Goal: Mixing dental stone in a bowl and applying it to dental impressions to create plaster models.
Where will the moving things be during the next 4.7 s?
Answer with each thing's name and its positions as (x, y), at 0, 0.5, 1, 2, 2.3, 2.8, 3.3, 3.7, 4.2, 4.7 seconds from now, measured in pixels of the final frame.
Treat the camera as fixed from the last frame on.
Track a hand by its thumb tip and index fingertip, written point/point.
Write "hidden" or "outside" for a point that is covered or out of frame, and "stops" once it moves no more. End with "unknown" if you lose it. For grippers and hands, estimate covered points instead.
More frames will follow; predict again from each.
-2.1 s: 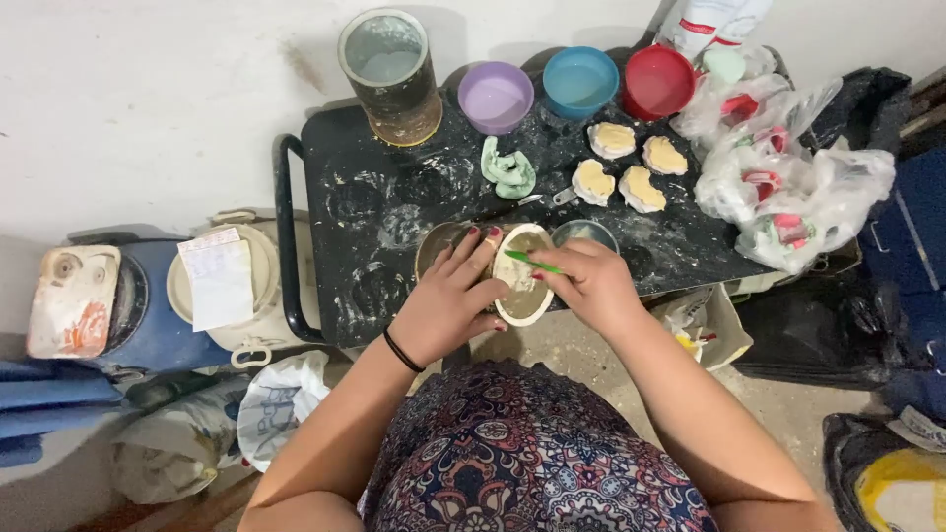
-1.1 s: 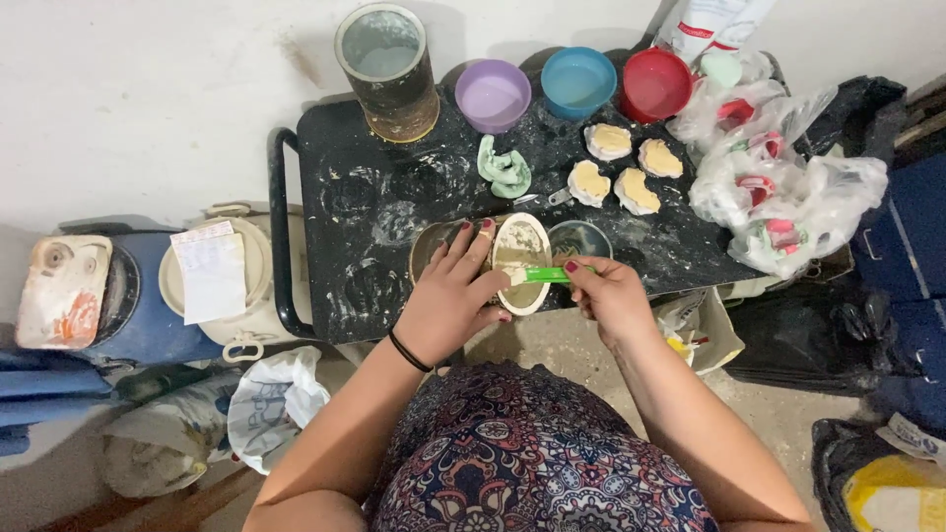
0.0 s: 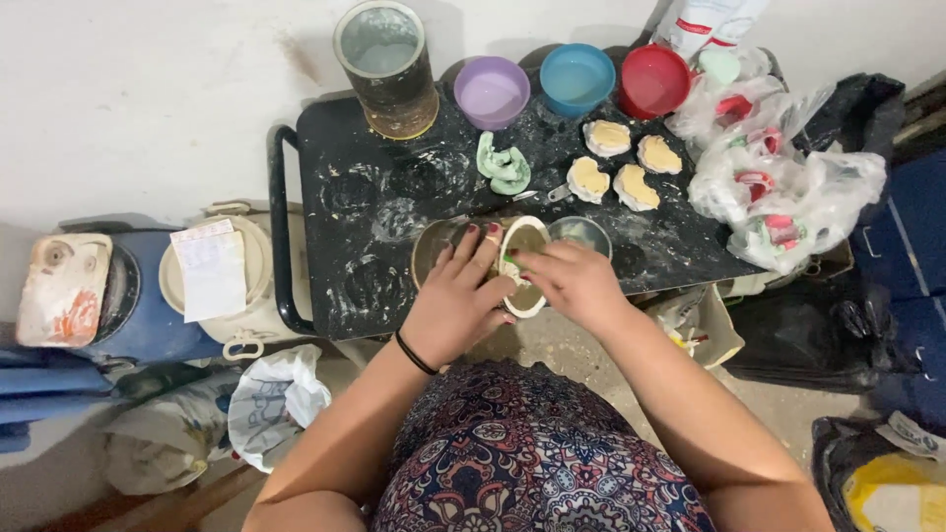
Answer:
green-handled spatula: (513, 262) (525, 288) (539, 277) (602, 249) (522, 271) (523, 283) (567, 263) (613, 250) (591, 260) (537, 247)
right hand: (525, 269)/(511, 258) (540, 279)/(532, 275) (566, 270)/(562, 266) (638, 276)/(629, 260) (518, 276)/(514, 264) (544, 273)/(538, 271) (609, 262)/(601, 254) (637, 255)/(631, 249) (613, 265)/(619, 265) (560, 258)/(540, 245)

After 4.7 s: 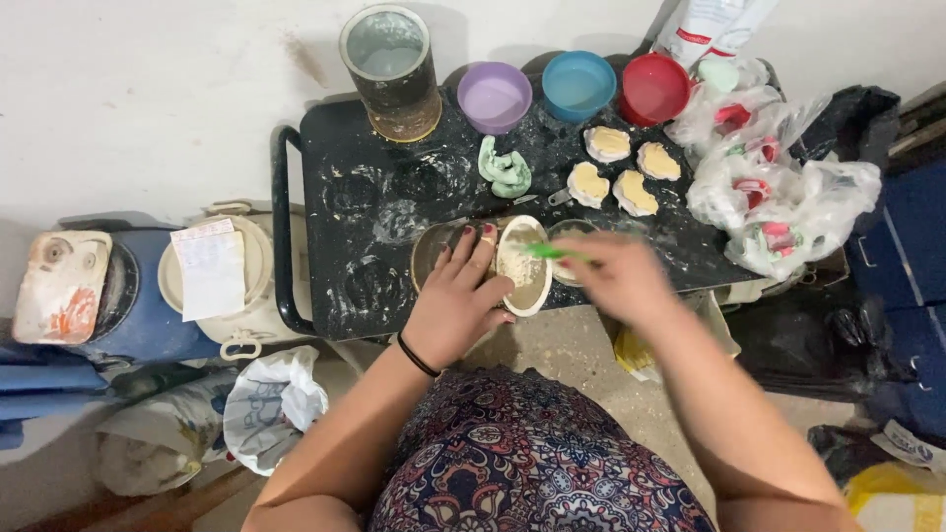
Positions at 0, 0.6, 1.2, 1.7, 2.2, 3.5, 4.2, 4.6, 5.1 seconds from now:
tall canister with cream rim: (491, 263) (491, 266) (480, 253) (481, 258) (480, 261) (307, 90) stops
green-handled spatula: (540, 251) (529, 286) (621, 247) (605, 261) (607, 251) (592, 260) stops
blue plastic bowl: (578, 86) (578, 86) (578, 86) (578, 86) (578, 86) (578, 86) (578, 86) (577, 80) (640, 167)
left hand: (508, 316)/(505, 287) (510, 321)/(505, 292) (496, 301)/(486, 273) (499, 308)/(488, 278) (491, 311)/(487, 285) (312, 113)/(288, 102) (530, 256)/(525, 236) (544, 251)/(544, 228) (531, 243)/(539, 221)
right hand: (561, 263)/(542, 249) (560, 276)/(555, 272) (672, 251)/(665, 243) (629, 270)/(622, 257) (630, 248)/(629, 235) (646, 240)/(646, 229) (578, 115)/(586, 101) (581, 118)/(594, 112) (640, 218)/(665, 203)

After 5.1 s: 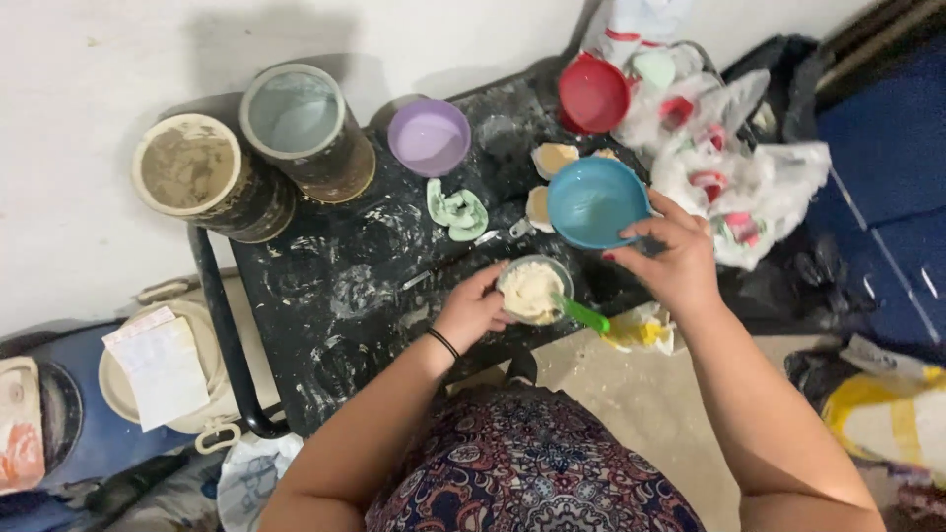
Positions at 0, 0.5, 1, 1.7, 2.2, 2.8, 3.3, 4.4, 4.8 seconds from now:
blue plastic bowl: (597, 204) (610, 273) (597, 279) (597, 278) (597, 277) (529, 125) (509, 116) (509, 125) (509, 125)
left hand: (500, 294)/(502, 265) (498, 312)/(488, 276) (495, 343)/(484, 300) (494, 344)/(480, 301) (492, 345)/(479, 302) (467, 343)/(453, 305) (442, 348)/(430, 314) (544, 341)/(533, 258) (543, 339)/(532, 260)
right hand: (607, 254)/(629, 236) (624, 313)/(640, 305) (621, 312)/(631, 309) (622, 312)/(632, 309) (621, 310)/(631, 308) (536, 166)/(550, 159) (512, 149)/(523, 137) (576, 319)/(578, 301) (553, 310)/(547, 299)

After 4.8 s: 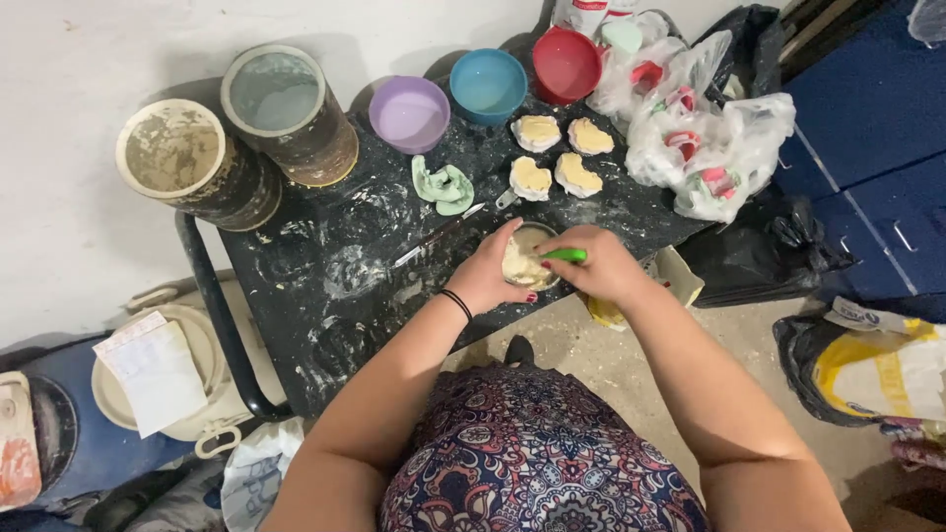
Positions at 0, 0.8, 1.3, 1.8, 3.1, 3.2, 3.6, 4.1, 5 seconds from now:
green-handled spatula: (556, 256) (564, 250) (565, 247) (559, 247) (567, 274) stops
blue plastic bowl: (488, 84) (488, 84) (488, 84) (488, 84) (517, 83) (540, 100) (596, 202) (591, 227) (586, 207)
left hand: (536, 293)/(520, 219) (530, 273)/(524, 226) (535, 293)/(518, 219) (531, 276)/(524, 226) (471, 333)/(444, 281) (483, 328)/(459, 279) (510, 327)/(500, 273) (516, 335)/(507, 283) (509, 339)/(501, 289)
right hand: (544, 265)/(537, 254) (553, 260)/(551, 249) (552, 256)/(550, 246) (544, 257)/(538, 247) (535, 128)/(545, 119) (553, 152)/(567, 136) (612, 247)/(620, 230) (611, 267)/(621, 252) (604, 249)/(617, 235)

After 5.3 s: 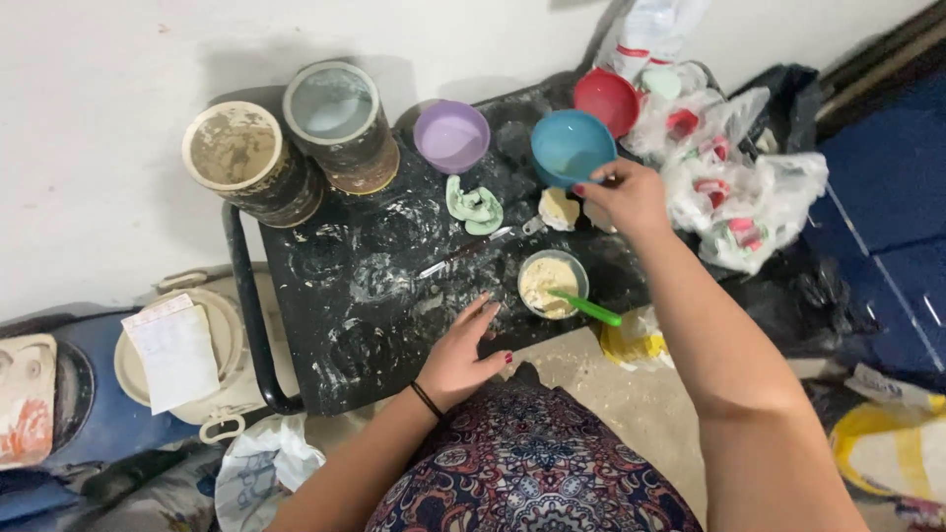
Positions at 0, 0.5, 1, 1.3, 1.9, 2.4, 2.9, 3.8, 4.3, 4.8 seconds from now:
green-handled spatula: (582, 306) (582, 306) (582, 306) (593, 297) (577, 285) (579, 281) (582, 287) (593, 301) stops
blue plastic bowl: (572, 148) (525, 113) stops
left hand: (508, 354)/(496, 302) (474, 343)/(453, 302) (539, 315)/(523, 250) (552, 320)/(547, 249) (552, 319)/(543, 248) (556, 308)/(546, 251) (551, 314)/(544, 251) stops
right hand: (575, 186)/(593, 178) (522, 142)/(541, 137) (601, 298)/(589, 236) (582, 303)/(578, 287) (564, 291)/(555, 284) (567, 289)/(563, 280) (565, 292)/(565, 284) (580, 308)/(572, 299) stops

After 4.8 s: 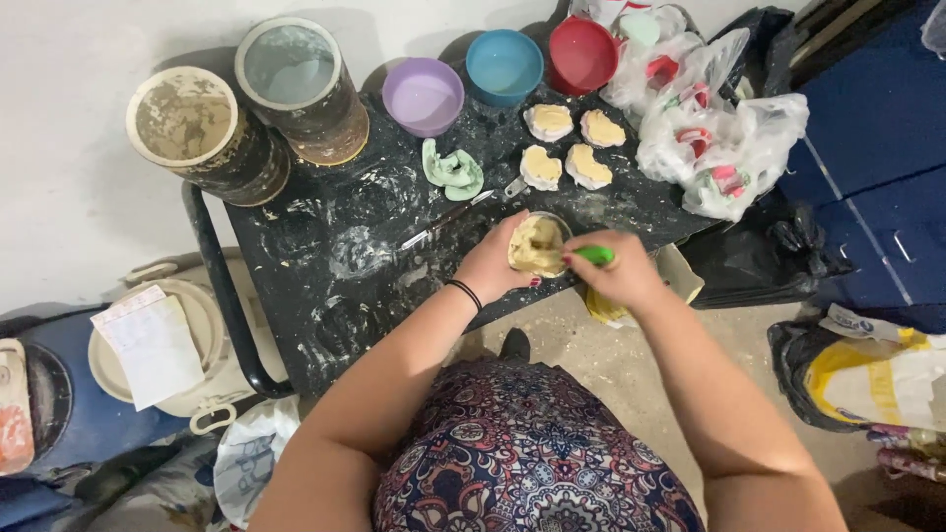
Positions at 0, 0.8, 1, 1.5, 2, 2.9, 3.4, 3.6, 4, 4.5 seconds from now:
green-handled spatula: (578, 254) (531, 236) (518, 231) (505, 240) (524, 265) (585, 261) (554, 261) (555, 222) (527, 250) (537, 241)
small gray mixing bowl: (540, 245) (529, 250) (536, 264) (518, 274) (519, 250) (558, 264) (531, 239) (534, 234) (518, 228) (521, 239)
left hand: (537, 277)/(524, 211) (493, 210)/(521, 214) (506, 209)/(525, 238) (502, 242)/(522, 225) (491, 223)/(506, 202) (519, 248)/(535, 239) (495, 219)/(512, 212) (494, 209)/(511, 207) (485, 200)/(504, 201) (489, 210)/(509, 211)
right hand: (566, 263)/(561, 254) (542, 237)/(547, 237) (530, 222)/(537, 221) (535, 247)/(551, 233) (542, 269)/(562, 275) (604, 256)/(620, 257) (586, 257)/(603, 271) (586, 230)/(594, 240) (558, 249)/(566, 267) (572, 248)/(579, 269)

